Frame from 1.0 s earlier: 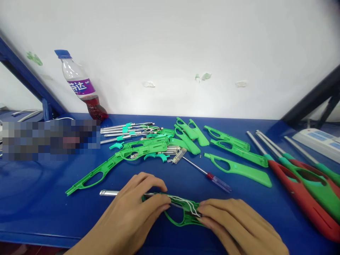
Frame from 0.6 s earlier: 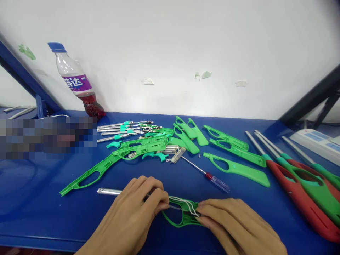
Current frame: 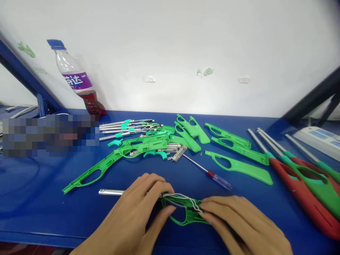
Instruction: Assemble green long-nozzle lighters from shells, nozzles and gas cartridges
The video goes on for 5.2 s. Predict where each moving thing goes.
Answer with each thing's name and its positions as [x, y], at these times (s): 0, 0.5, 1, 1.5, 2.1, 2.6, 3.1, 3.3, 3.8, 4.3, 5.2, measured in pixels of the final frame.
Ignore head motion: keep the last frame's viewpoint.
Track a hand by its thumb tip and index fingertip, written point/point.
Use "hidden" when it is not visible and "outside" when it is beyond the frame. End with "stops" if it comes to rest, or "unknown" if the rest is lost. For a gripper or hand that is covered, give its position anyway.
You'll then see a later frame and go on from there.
metal nozzle with teal collar and wires: [118, 193] [119, 193] [123, 191] [123, 190] [122, 191] [111, 189] [111, 185] [135, 191] [136, 190] [119, 187] [123, 184]
left hand: [168, 203]/[174, 198] [164, 202]/[170, 209] [161, 207]/[170, 209] [163, 195]/[169, 199] [166, 194]/[175, 195] [156, 196]/[168, 193] [146, 192]/[164, 196] [146, 193]/[164, 197] [144, 192]/[164, 197] [165, 200]/[173, 197] [175, 187]/[179, 191]
right hand: [210, 217]/[200, 208] [212, 217]/[201, 210] [213, 217]/[201, 210] [213, 220]/[201, 215] [208, 219]/[201, 216] [208, 215]/[201, 211] stops

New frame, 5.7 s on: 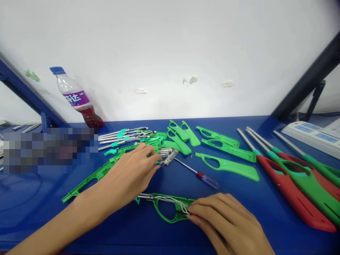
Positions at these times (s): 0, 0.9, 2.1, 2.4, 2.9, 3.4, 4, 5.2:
metal nozzle with teal collar and wires: [140, 196] [140, 196] [119, 189] [121, 194] [120, 195] [125, 193] [126, 193] [129, 190]
teal plastic trigger: [153, 160] [154, 161] [169, 206] [173, 210] [173, 208] [176, 209] stops
left hand: [155, 165]/[158, 164] [148, 160]/[150, 160] [152, 199]/[164, 202] [154, 203]/[167, 205] [153, 199]/[167, 206] [154, 200]/[171, 205] [152, 200]/[171, 204] [150, 200]/[173, 201]

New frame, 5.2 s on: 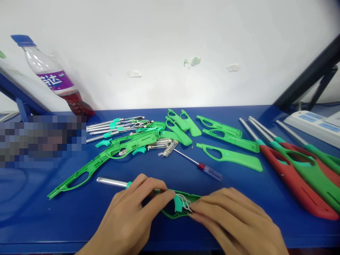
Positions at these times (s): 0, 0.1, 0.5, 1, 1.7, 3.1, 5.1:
left hand: [147, 195]/[173, 195] [149, 194]/[173, 195] [153, 195]/[172, 190] [153, 194]/[172, 186] [146, 193]/[175, 188] [169, 203]/[175, 198] [168, 206]/[174, 199]

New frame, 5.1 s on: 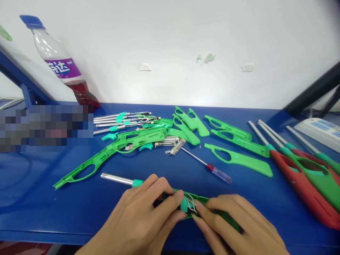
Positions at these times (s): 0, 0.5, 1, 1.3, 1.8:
metal nozzle with teal collar and wires: [130, 182] [128, 180] [146, 184] [114, 176] [129, 178]
left hand: [178, 204]/[184, 198] [172, 204]/[183, 182] [147, 183]/[157, 177] [161, 192]/[174, 190] [173, 196]/[183, 203]

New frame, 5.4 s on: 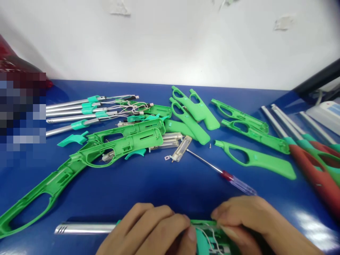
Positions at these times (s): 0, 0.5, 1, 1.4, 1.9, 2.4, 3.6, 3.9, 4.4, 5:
clear gas cartridge: [182, 149] [182, 149] [182, 149] [175, 152] [179, 143] [179, 100] [171, 131] [172, 129] [172, 130] [170, 135]

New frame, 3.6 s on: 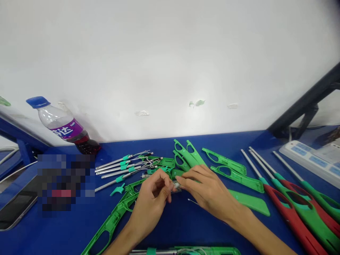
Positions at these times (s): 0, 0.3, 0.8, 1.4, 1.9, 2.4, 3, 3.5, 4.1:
green lighter shell half: [208, 251] [208, 251] [208, 251] [208, 251] [208, 251] outside outside stops
clear gas cartridge: [177, 185] [178, 185] [178, 185] [177, 188] [198, 180] [224, 245] [217, 251] outside outside
left hand: [175, 179]/[170, 191] [175, 178]/[168, 190] [174, 178]/[167, 190] [176, 182]/[163, 197] [177, 193]/[180, 184] [201, 247]/[210, 244] [197, 249]/[208, 244] [197, 248]/[208, 245] [197, 253]/[209, 249]
right hand: [183, 183]/[177, 183] [183, 183]/[179, 183] [182, 184]/[179, 182] [186, 186]/[177, 187] [201, 191]/[197, 186] outside/[225, 244] outside/[218, 240] outside/[219, 243] outside/[219, 246]

